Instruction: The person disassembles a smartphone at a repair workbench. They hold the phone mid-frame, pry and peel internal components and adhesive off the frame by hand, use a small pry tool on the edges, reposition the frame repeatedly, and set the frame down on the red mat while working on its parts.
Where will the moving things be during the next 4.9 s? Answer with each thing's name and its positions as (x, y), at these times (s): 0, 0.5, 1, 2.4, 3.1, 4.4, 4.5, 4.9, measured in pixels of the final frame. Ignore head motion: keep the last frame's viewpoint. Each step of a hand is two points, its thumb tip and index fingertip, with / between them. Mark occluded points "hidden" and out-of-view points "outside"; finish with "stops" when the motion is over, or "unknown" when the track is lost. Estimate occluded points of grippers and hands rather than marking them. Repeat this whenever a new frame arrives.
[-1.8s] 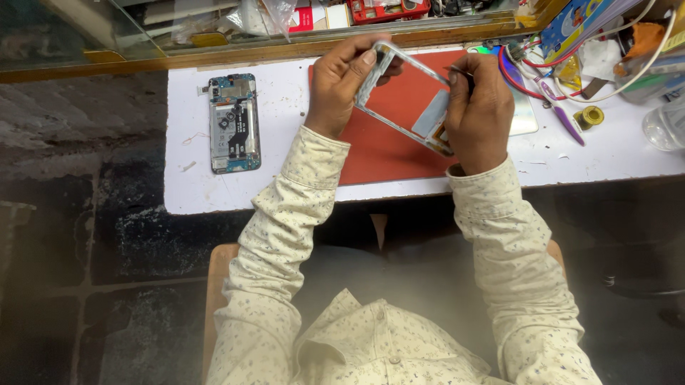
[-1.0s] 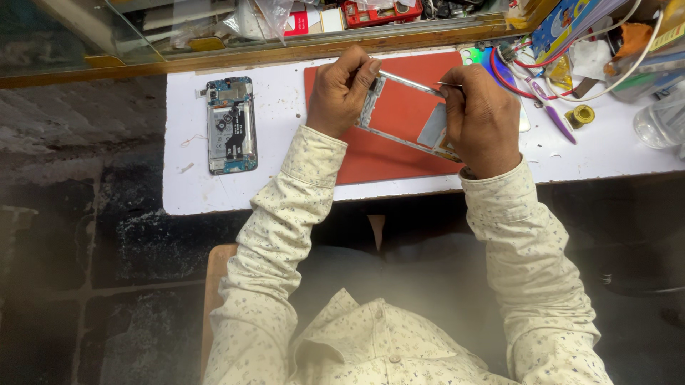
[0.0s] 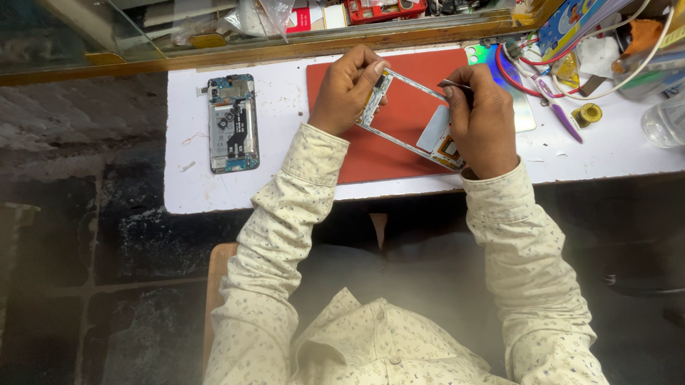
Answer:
silver phone mid-frame: (417, 118) (411, 120) (384, 97) stops
small flat metal pry blade: (457, 84) (456, 87) (436, 78) (423, 41) (414, 53) (384, 63) (388, 58) (399, 47)
left hand: (381, 62)/(383, 73) (335, 40)/(381, 69) (327, 48)/(392, 19) (328, 57)/(397, 21) (327, 52)/(397, 24) (325, 47)/(397, 26) (326, 48)/(398, 23) (330, 48)/(402, 22)
right hand: (446, 85)/(453, 82) (443, 91)/(446, 89) (432, 79)/(436, 75) (427, 37)/(417, 31) (411, 49)/(414, 36) (384, 76)/(398, 46) (387, 62)/(393, 42) (400, 54)/(404, 38)

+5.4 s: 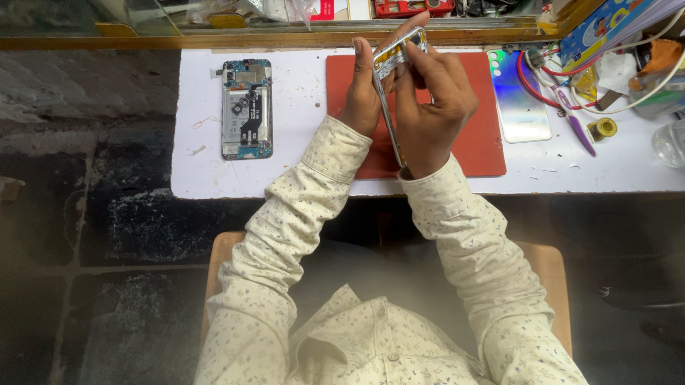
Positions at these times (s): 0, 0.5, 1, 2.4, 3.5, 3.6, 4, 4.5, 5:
small flat metal pry blade: (408, 53) (379, 69) (378, 76) (386, 96) (387, 87) (388, 104) (384, 78) (381, 86) (390, 107)
right hand: (404, 63)/(409, 41) (383, 80)/(384, 62) (387, 75)/(380, 68) (400, 92)/(391, 88) (396, 87)/(391, 85) (401, 97)/(392, 94) (393, 78)/(388, 73) (399, 84)/(386, 78) (406, 104)/(395, 100)

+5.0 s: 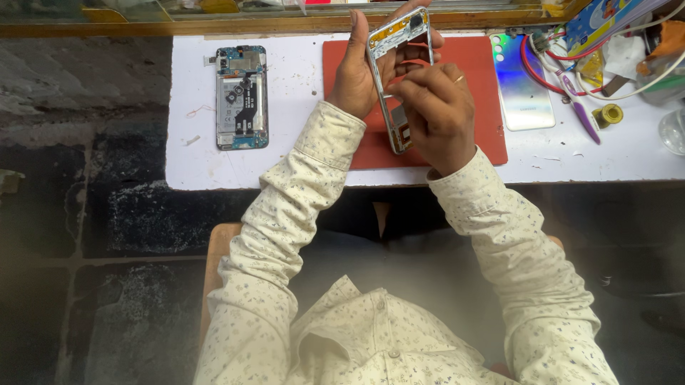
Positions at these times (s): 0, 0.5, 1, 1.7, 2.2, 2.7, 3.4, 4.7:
silver phone mid-frame: (401, 80) (407, 85) (427, 69) (426, 70) (424, 71) (425, 71) (427, 70) (456, 69)
small flat metal pry blade: (390, 95) (441, 74) (454, 70) (450, 81) (445, 81) (446, 82) (449, 80) (511, 32)
left hand: (346, 18)/(423, 4) (352, 19)/(422, 10) (391, 32)/(406, 22) (391, 29)/(405, 27) (386, 35)/(400, 21) (387, 38)/(400, 24) (389, 37)/(402, 25) (425, 97)/(434, 56)
right hand: (406, 92)/(394, 88) (430, 79)/(436, 74) (444, 70)/(450, 68) (438, 79)/(444, 75) (433, 79)/(439, 75) (435, 79)/(440, 75) (437, 76)/(443, 73) (502, 30)/(506, 28)

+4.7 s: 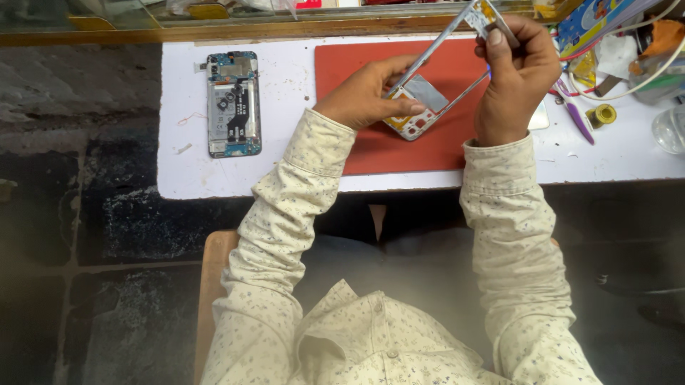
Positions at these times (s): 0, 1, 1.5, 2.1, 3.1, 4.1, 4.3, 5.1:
silver phone mid-frame: (449, 71) (417, 139) stops
small flat metal pry blade: (503, 33) (456, 99) (445, 101) (452, 97) (453, 95) (449, 100) (441, 103) (431, 111)
left hand: (420, 98)/(428, 57) (395, 156)/(404, 109) (396, 158)/(407, 109) stops
right hand: (494, 31)/(499, 29) (454, 100)/(455, 91) (443, 107)/(448, 98) (453, 99)/(455, 89) (453, 98)/(455, 91) (448, 106)/(452, 94) (445, 109)/(445, 96) (437, 114)/(438, 104)

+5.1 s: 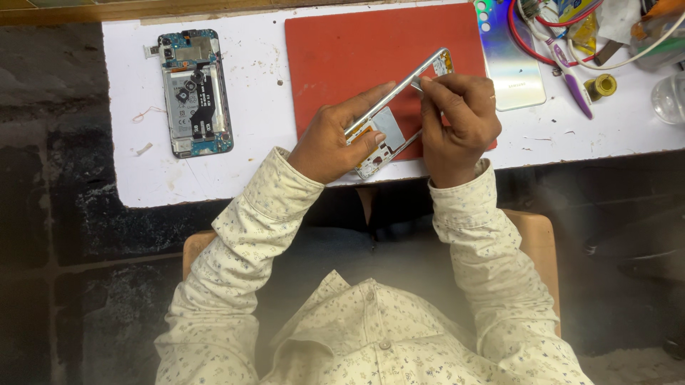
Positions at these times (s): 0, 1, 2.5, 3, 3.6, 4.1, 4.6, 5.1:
small flat metal pry blade: (417, 87) (434, 71) (391, 106) (409, 90) (413, 87) (394, 102) (386, 111) (412, 86)
right hand: (424, 89)/(425, 79) (441, 74)/(442, 66) (404, 111)/(397, 101) (419, 91)/(415, 80) (420, 91)/(418, 78) (411, 104)/(403, 93) (402, 108)/(395, 100) (416, 88)/(417, 80)

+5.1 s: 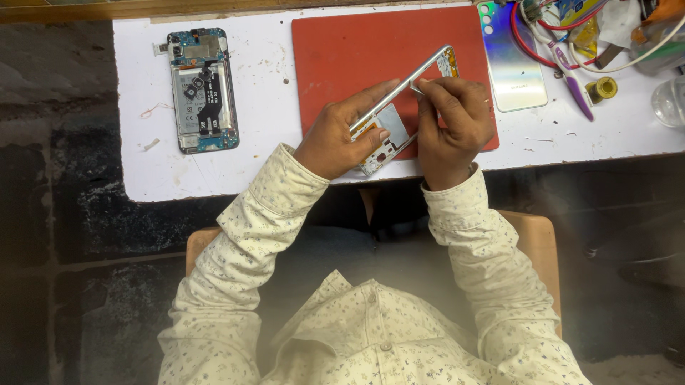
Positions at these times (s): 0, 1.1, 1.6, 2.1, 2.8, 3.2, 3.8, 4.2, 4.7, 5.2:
silver phone mid-frame: (408, 110) (407, 109) (408, 110) (405, 110) (406, 108) (404, 108) (405, 108) (405, 107) (407, 106) (412, 96)
small flat metal pry blade: (415, 88) (391, 110) (409, 95) (423, 78) (408, 88) (414, 82) (413, 81) (393, 99) (424, 71) (407, 96)
right hand: (419, 90)/(420, 81) (405, 106)/(400, 102) (422, 97)/(417, 85) (433, 85)/(431, 70) (412, 91)/(412, 83) (413, 88)/(414, 77) (416, 89)/(415, 80) (396, 107)/(396, 95) (424, 74)/(425, 67) (406, 103)/(409, 91)

